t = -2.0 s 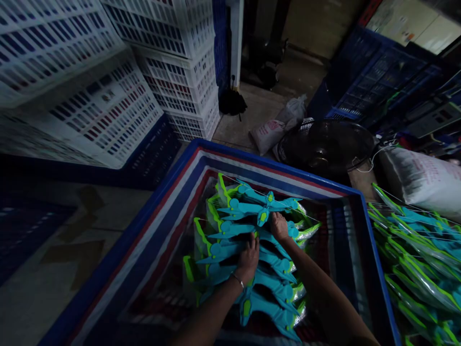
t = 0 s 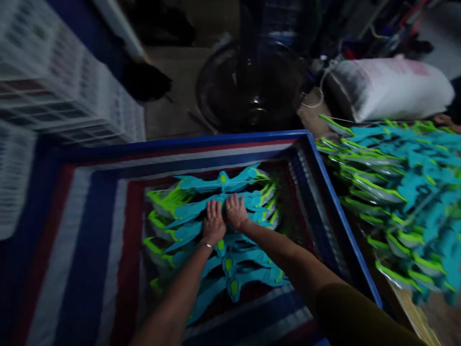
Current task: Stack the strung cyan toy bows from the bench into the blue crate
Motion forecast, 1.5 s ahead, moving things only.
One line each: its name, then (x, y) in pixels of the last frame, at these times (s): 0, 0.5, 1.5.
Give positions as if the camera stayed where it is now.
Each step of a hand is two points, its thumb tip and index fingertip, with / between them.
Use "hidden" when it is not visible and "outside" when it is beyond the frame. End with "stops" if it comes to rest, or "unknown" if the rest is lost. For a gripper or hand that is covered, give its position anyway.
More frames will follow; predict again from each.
left hand: (222, 216)/(219, 202) (230, 214)/(217, 202) (276, 280)/(276, 275)
right hand: (227, 211)/(227, 201) (321, 293)/(318, 293) (382, 288)/(375, 275)

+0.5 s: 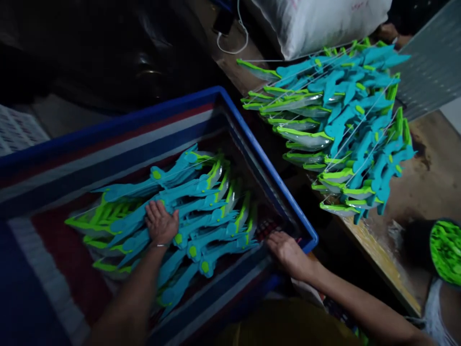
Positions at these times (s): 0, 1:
left hand: (177, 209)/(157, 202) (240, 249)/(241, 244)
right hand: (268, 248)/(266, 250) (316, 227)/(308, 219)

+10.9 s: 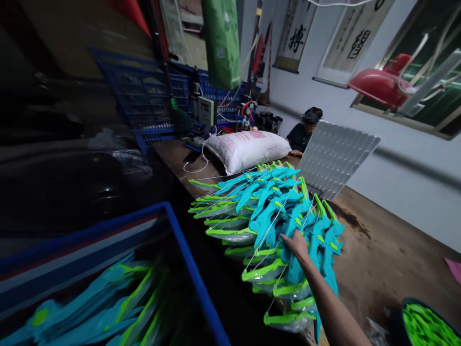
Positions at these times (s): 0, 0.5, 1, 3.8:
cyan toy bow with green tips: (292, 229) hidden hidden outside

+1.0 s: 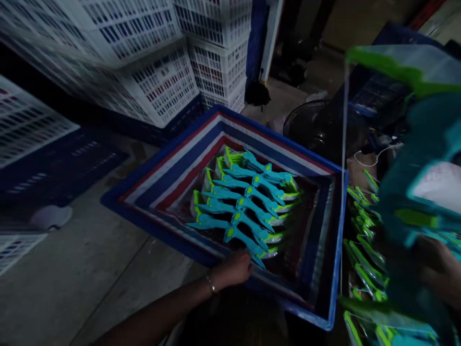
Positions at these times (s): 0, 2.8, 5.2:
left hand: (251, 265)/(248, 264) (230, 239)/(229, 236) (231, 236)/(240, 215)

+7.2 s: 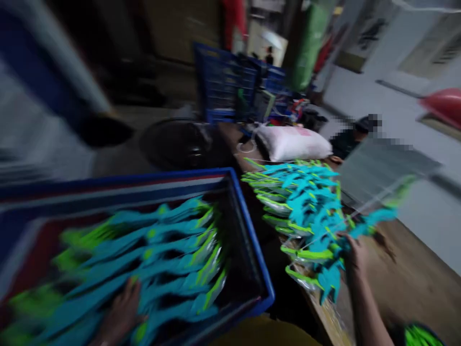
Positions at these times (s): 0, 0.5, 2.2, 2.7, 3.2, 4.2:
cyan toy bow with green tips: (278, 224) (208, 197) hidden hidden hidden hidden
cyan toy bow with green tips: hidden hidden (336, 255) (267, 237) (174, 212) (148, 228)

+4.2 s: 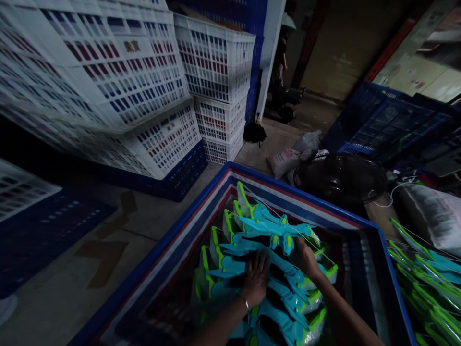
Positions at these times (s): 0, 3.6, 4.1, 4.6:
cyan toy bow with green tips: (287, 239) hidden (274, 239) (274, 239)
cyan toy bow with green tips: hidden outside outside (372, 244)
right hand: (293, 252)/(290, 244) outside unknown

